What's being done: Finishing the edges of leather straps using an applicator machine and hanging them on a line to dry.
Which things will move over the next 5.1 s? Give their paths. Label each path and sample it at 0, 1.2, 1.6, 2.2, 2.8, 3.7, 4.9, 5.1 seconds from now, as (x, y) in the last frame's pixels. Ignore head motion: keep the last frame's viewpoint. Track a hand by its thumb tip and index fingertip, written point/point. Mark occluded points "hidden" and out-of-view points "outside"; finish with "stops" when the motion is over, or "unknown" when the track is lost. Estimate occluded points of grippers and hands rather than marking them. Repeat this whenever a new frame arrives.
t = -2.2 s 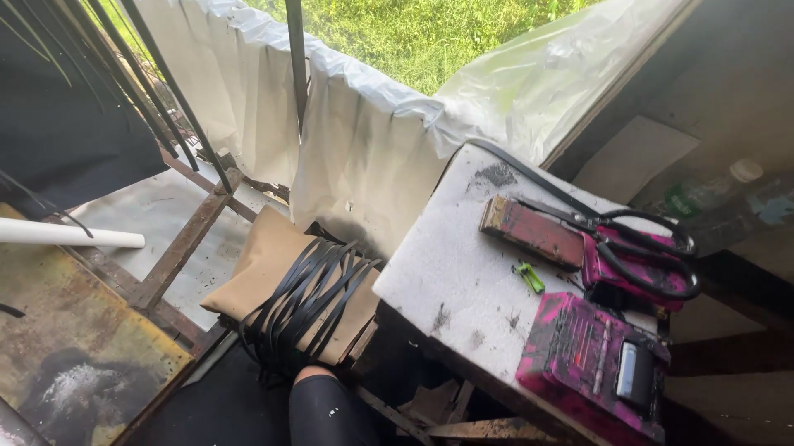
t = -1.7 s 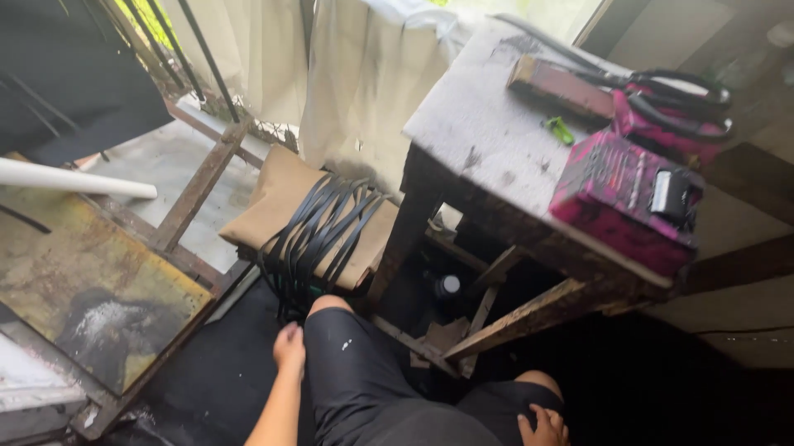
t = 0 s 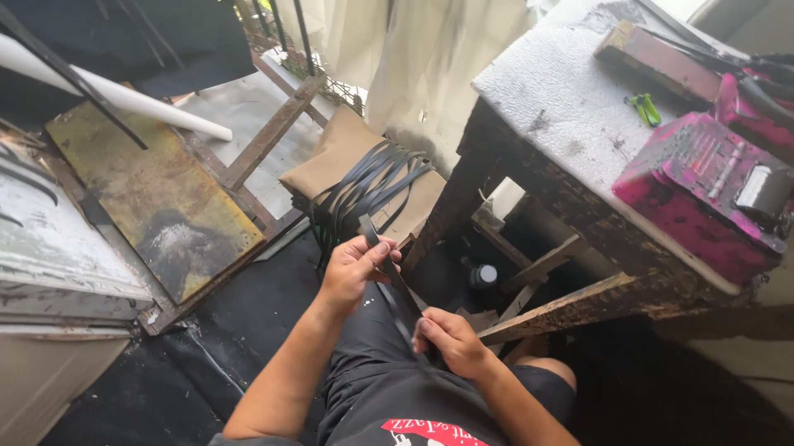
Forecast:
black leather strap: (399, 287) (352, 291) (430, 359) (568, 356) (545, 233) (566, 111) outside outside
left hand: (386, 244)/(394, 242) (204, 192)/(211, 191) (355, 292)/(355, 276) (519, 330)/(513, 324) (471, 206)/(471, 196) (534, 113)/(564, 83) outside outside

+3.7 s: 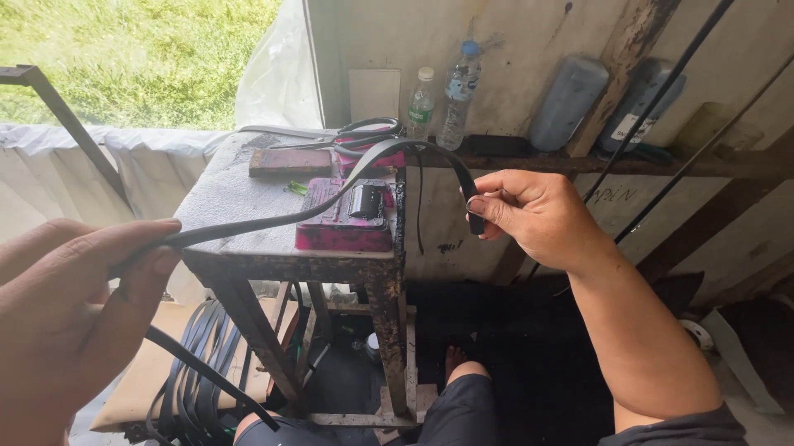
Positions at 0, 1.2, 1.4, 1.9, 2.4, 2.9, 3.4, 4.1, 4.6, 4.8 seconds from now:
black leather strap: (192, 237) (115, 200) (107, 199) (94, 192) (80, 199) (51, 194) (29, 195) (118, 236) (310, 189) (304, 194)
left hand: (163, 252)/(171, 227) (71, 218)/(65, 193) (66, 215)/(59, 191) (59, 201)/(53, 192) (47, 208)/(44, 197) (22, 208)/(15, 194) (2, 206)/outside (101, 229)/(99, 213) (317, 201)/(322, 182) (329, 195)/(337, 189)
right hand: (472, 203)/(465, 196) (381, 192)/(387, 186) (377, 189)/(383, 183) (372, 188)/(376, 180) (370, 192)/(368, 180) (370, 189)/(364, 171) (360, 189)/(344, 174) (350, 191)/(337, 187) stops

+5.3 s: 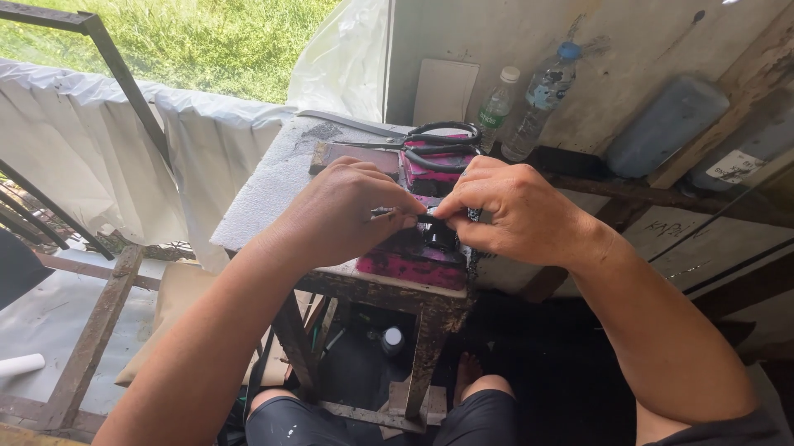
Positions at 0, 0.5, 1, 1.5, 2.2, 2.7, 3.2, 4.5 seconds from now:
black leather strap: (382, 214) (428, 218) (319, 277) (317, 273) (317, 277) (338, 211) (223, 206) (388, 202)
left hand: (412, 219)/(419, 218) (413, 218)/(418, 213) (412, 218)/(419, 210) (416, 217)/(424, 210) (417, 214)/(423, 211) (303, 212)/(311, 210) (200, 210)/(205, 201) (364, 199)/(371, 195)
right hand: (447, 217)/(433, 219) (472, 220)/(459, 223) (516, 227)/(507, 227) (567, 236)/(564, 234) (582, 237)/(581, 233) (581, 198)/(576, 195) (556, 203)/(547, 203) (533, 223)/(526, 220)

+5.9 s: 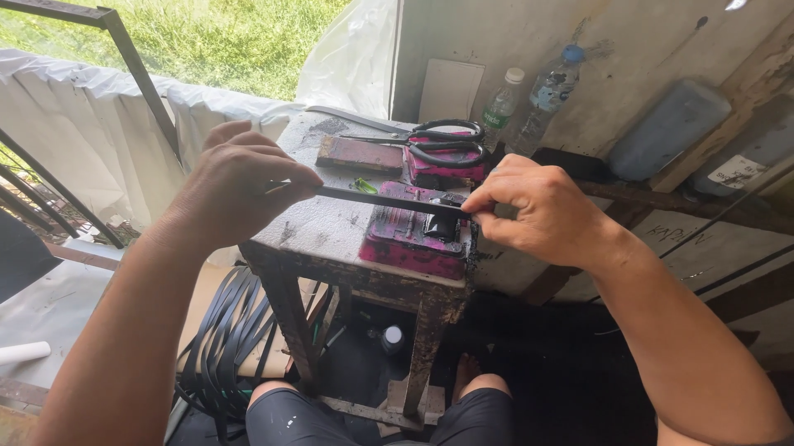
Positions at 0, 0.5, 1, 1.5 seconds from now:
black leather strap: (341, 195) (387, 203) (270, 184) (278, 187)
left hand: (317, 188)/(318, 192) (367, 197)/(370, 201) (404, 200)/(411, 202) (418, 212)/(425, 204)
right hand: (478, 211)/(467, 212) (528, 223)/(521, 221) (570, 235)/(565, 233) (587, 239)/(585, 240)

